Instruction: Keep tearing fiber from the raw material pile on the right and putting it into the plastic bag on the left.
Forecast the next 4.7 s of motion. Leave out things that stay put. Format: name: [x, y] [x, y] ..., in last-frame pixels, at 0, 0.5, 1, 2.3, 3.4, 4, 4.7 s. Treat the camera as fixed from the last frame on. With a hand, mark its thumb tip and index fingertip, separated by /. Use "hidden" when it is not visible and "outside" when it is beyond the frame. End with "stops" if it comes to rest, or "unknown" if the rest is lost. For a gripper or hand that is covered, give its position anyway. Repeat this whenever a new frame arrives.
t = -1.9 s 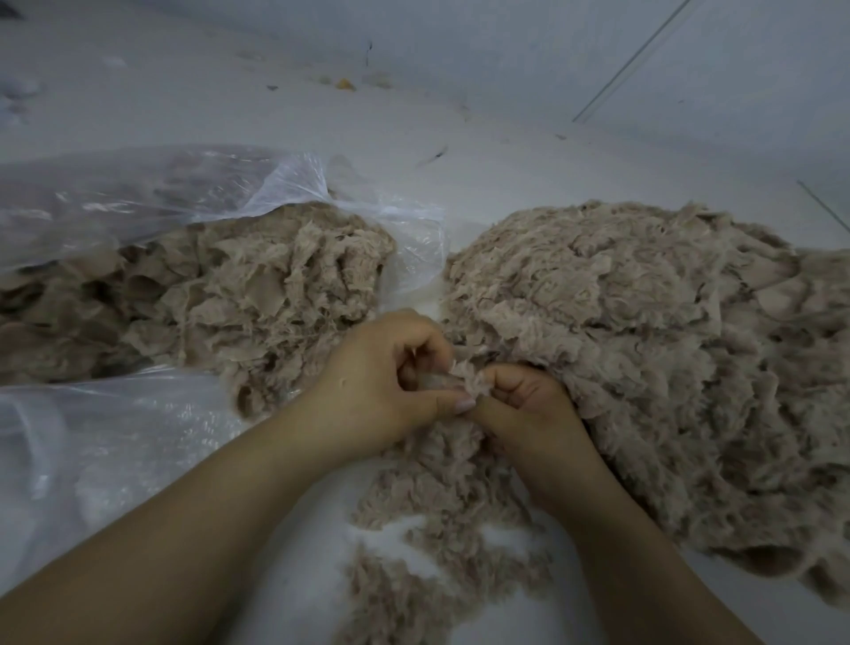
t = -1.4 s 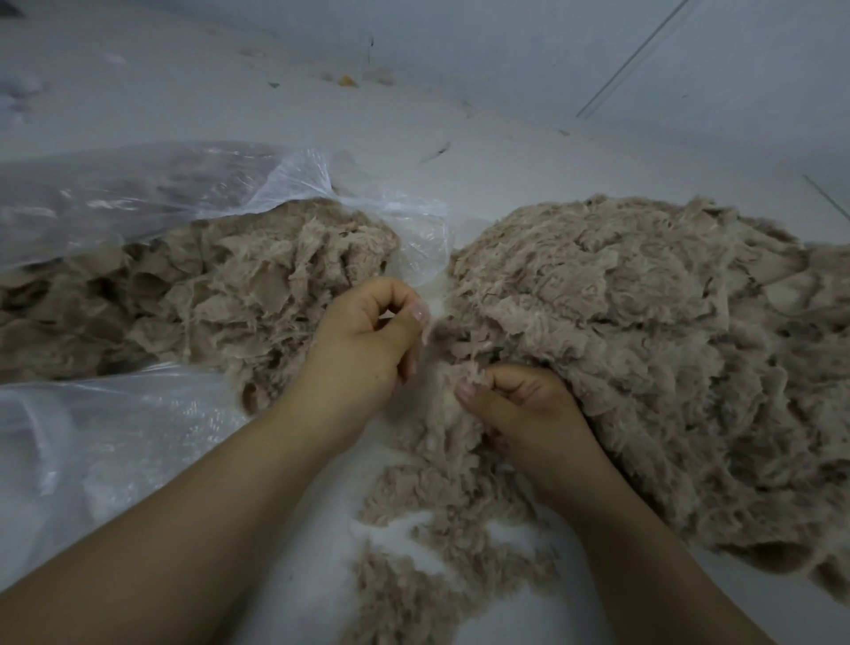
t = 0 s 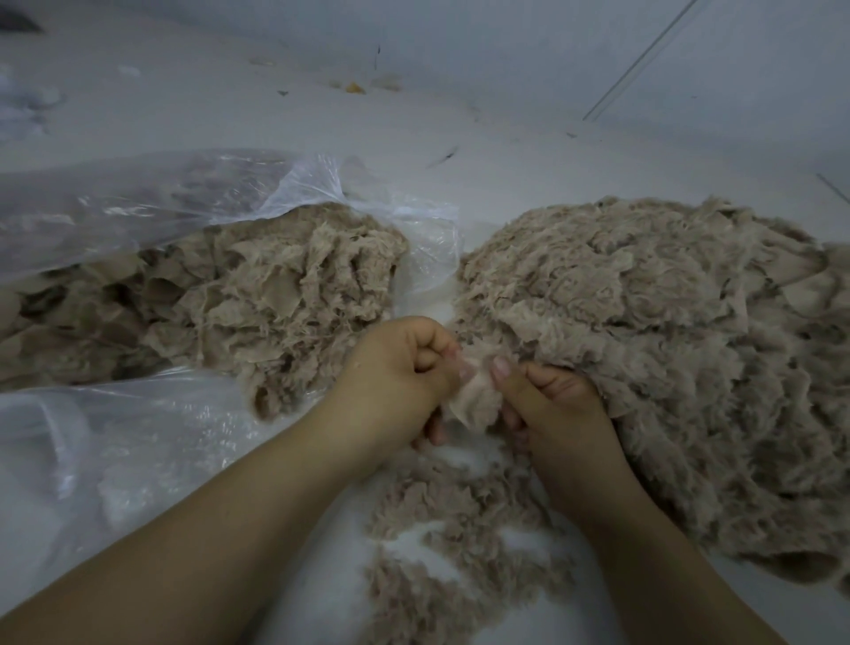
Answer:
beige fuzzy fabric piece: [475, 395] [465, 359] [359, 263] [363, 278] stops
beige fuzzy fabric piece: hidden hidden hidden [458, 394] [489, 370] [472, 382] [486, 388]
left hand: [464, 364]/[453, 374] [444, 334]/[444, 347] [420, 329]/[415, 322] [462, 357]/[456, 368] [487, 344]/[478, 367] [485, 324]/[477, 367] [477, 335]/[472, 378]
right hand: [492, 359]/[499, 417] [482, 369]/[474, 403] [476, 375]/[468, 387] [475, 380]/[473, 400] [471, 377]/[454, 387] [482, 368]/[499, 395] [500, 373]/[494, 403]

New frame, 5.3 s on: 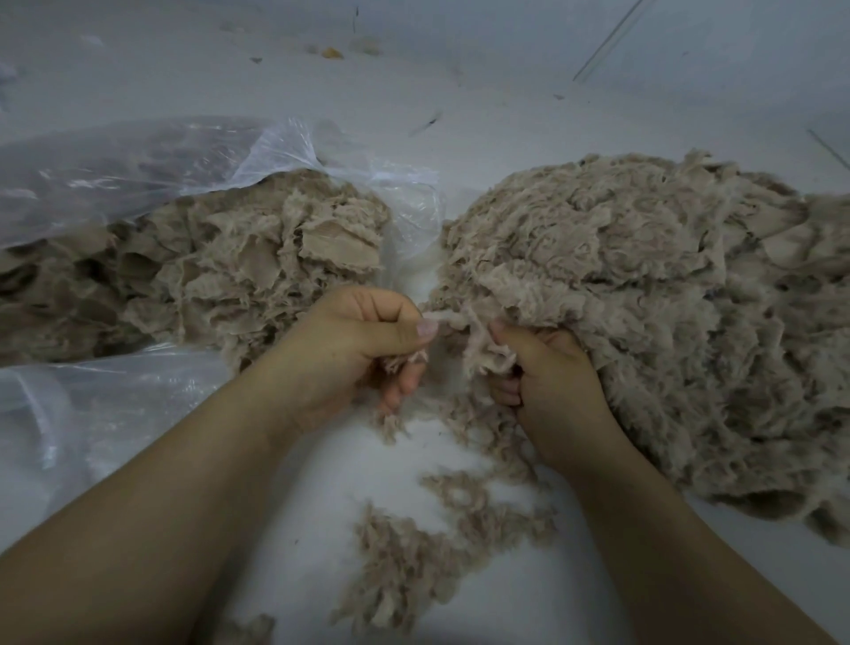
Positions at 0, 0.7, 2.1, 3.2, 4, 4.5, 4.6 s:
beige fuzzy fabric piece: [481, 346] [476, 344] [267, 206] stops
beige fuzzy fabric piece: hidden hidden [480, 378] [465, 360] [485, 333] [489, 338] [494, 331]
left hand: [447, 332]/[425, 359] [494, 380]/[427, 391] [453, 364]/[456, 382] [441, 354]/[453, 369] [482, 350]/[469, 360] [555, 408]/[530, 440] [504, 327]/[488, 337]
right hand: [489, 318]/[501, 361] [473, 339]/[455, 353] [482, 340]/[470, 348] [512, 316]/[494, 348] [480, 315]/[479, 356] [499, 317]/[523, 356] [502, 318]/[529, 358]

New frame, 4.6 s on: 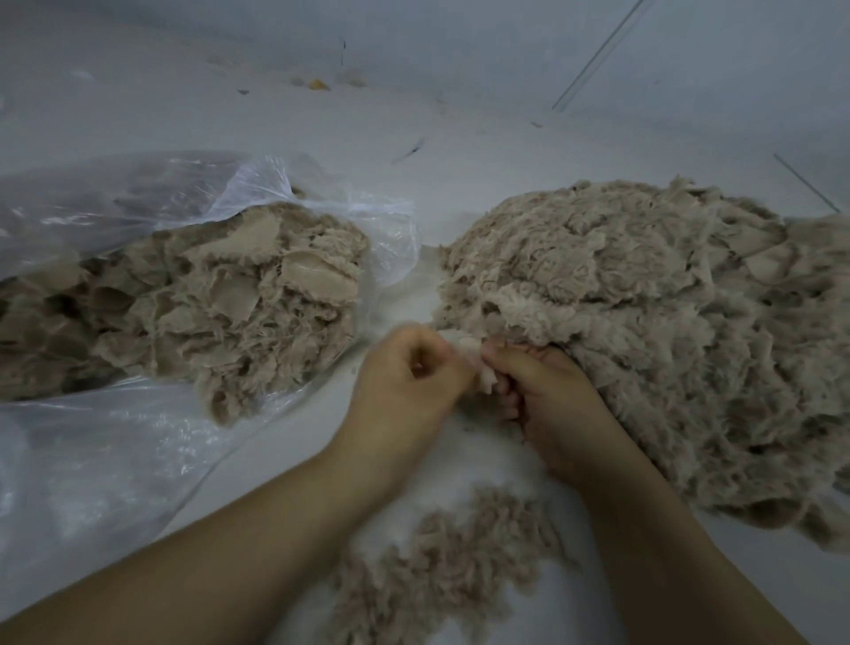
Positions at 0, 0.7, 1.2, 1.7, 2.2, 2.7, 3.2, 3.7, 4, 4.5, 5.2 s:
beige fuzzy fabric piece: [467, 359] [472, 382] [457, 380] [434, 367] [372, 353] [317, 341] stops
beige fuzzy fabric piece: hidden hidden hidden hidden hidden [530, 321] [494, 347] [466, 364] [490, 389] [449, 369] [456, 367]
left hand: [477, 355]/[461, 365] [446, 466]/[437, 479] [468, 366]/[440, 385] [439, 322]/[429, 359] [332, 307]/[313, 300] [523, 315]/[539, 284] [447, 369]/[460, 375] [450, 373]/[445, 393] [476, 412]/[459, 438] [432, 373]/[409, 397] [452, 320]/[445, 347]
right hand: [477, 345]/[503, 385] [484, 343]/[506, 370] [466, 347]/[490, 375] [468, 344]/[455, 371] [475, 347]/[465, 362] [485, 346]/[480, 362] [516, 314]/[508, 354] [468, 338]/[453, 369] [484, 330]/[475, 368] [502, 329]/[513, 361] [463, 346]/[454, 359]

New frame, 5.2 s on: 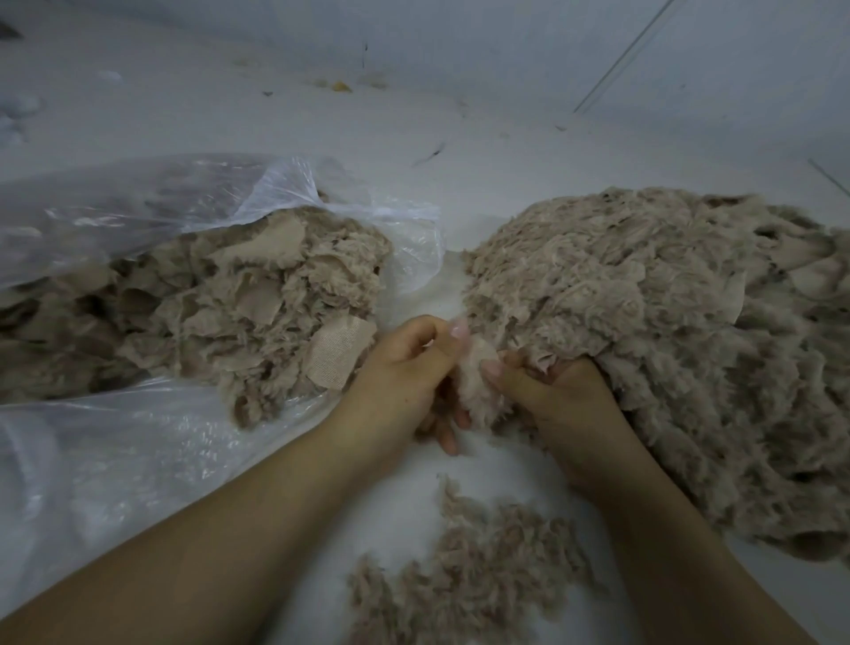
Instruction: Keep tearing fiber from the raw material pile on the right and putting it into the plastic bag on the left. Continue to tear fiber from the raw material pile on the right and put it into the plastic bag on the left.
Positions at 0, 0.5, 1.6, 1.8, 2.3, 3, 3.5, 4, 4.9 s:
beige fuzzy fabric piece: [481, 379] [482, 360] [354, 274] hidden hidden hidden hidden hidden hidden
beige fuzzy fabric piece: hidden hidden hidden hidden [529, 315] [499, 386] [472, 365] [483, 372] [426, 322]
left hand: [478, 330]/[469, 358] [470, 357]/[451, 367] [341, 316]/[352, 309] [339, 330]/[355, 329] [503, 313]/[534, 299] [452, 366]/[464, 377] [459, 327]/[457, 350] [450, 489]/[479, 448] [421, 309]/[390, 335]
right hand: [488, 357]/[478, 369] [502, 357]/[489, 361] [519, 333]/[490, 378] [540, 318]/[493, 374] [543, 319]/[499, 387] [550, 325]/[499, 370] [496, 364]/[497, 388] [504, 351]/[483, 343] [508, 356]/[513, 388]

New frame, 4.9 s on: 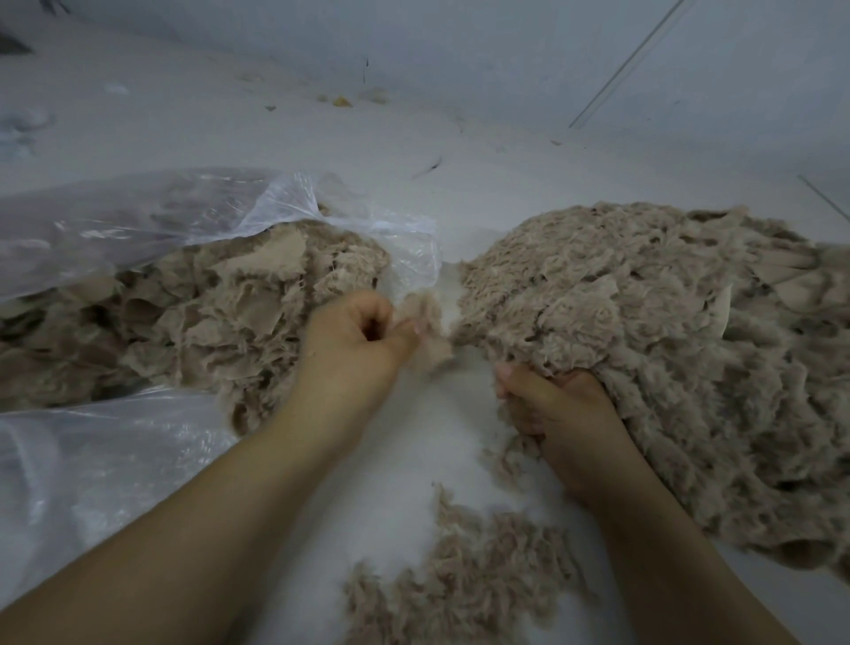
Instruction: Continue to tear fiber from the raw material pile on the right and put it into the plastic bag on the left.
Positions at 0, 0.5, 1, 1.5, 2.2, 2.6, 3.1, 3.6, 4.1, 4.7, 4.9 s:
beige fuzzy fabric piece: hidden hidden [535, 345] [503, 370] [474, 370] [474, 387] [471, 376] [477, 383] [471, 378] [392, 363] [367, 358]
left hand: [418, 320]/[386, 345] [380, 349]/[382, 337] [512, 349]/[514, 354] [438, 388]/[429, 409] [484, 358]/[478, 371] [459, 360]/[432, 402] [423, 530]/[477, 487] [469, 357]/[462, 372] [453, 341]/[450, 368] [324, 301]/[321, 310] [316, 325]/[317, 322]
right hand: [502, 366]/[506, 397] [532, 335]/[495, 391] [547, 328]/[507, 388] [553, 338]/[524, 330] [493, 373]/[468, 362] [497, 366]/[483, 371] [496, 366]/[471, 360] [484, 372]/[464, 382] [491, 363]/[491, 402] [501, 349]/[492, 392] [528, 338]/[497, 381]

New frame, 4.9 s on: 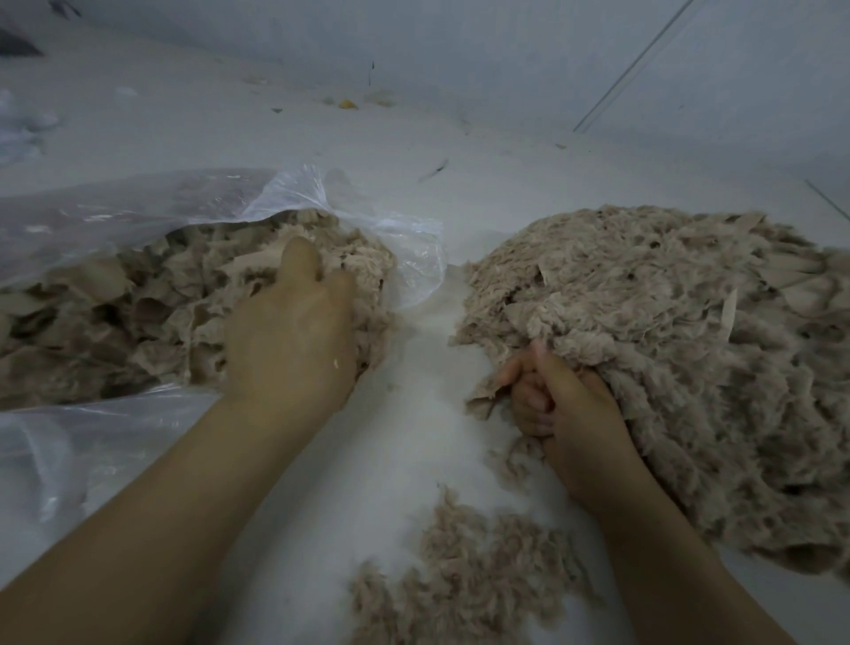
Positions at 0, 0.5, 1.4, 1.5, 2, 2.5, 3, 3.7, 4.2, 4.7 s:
beige fuzzy fabric piece: [374, 359] [310, 346] [310, 346] [310, 346] [310, 346] [310, 346] hidden hidden hidden hidden
beige fuzzy fabric piece: [485, 398] [494, 385] [477, 398] [470, 401] [481, 399] [488, 403] [413, 381] [306, 351] stops
beige fuzzy fabric piece: hidden hidden hidden hidden hidden hidden hidden [542, 327] [494, 366] [458, 343]
left hand: [324, 326]/[325, 322] [480, 372]/[479, 390] [471, 348]/[461, 382] [457, 342]/[460, 383] [456, 370]/[447, 393] [477, 365]/[475, 380] [310, 311]/[312, 287] [506, 337]/[535, 330] [455, 378]/[462, 399] [447, 362]/[428, 371]
right hand: [535, 340]/[503, 383] [522, 346]/[486, 352] [488, 382]/[484, 399] [490, 382]/[486, 399] [500, 381]/[500, 387] [498, 371]/[473, 378] [510, 357]/[495, 384] [551, 335]/[511, 400] [551, 340]/[511, 320] [535, 338]/[504, 344]

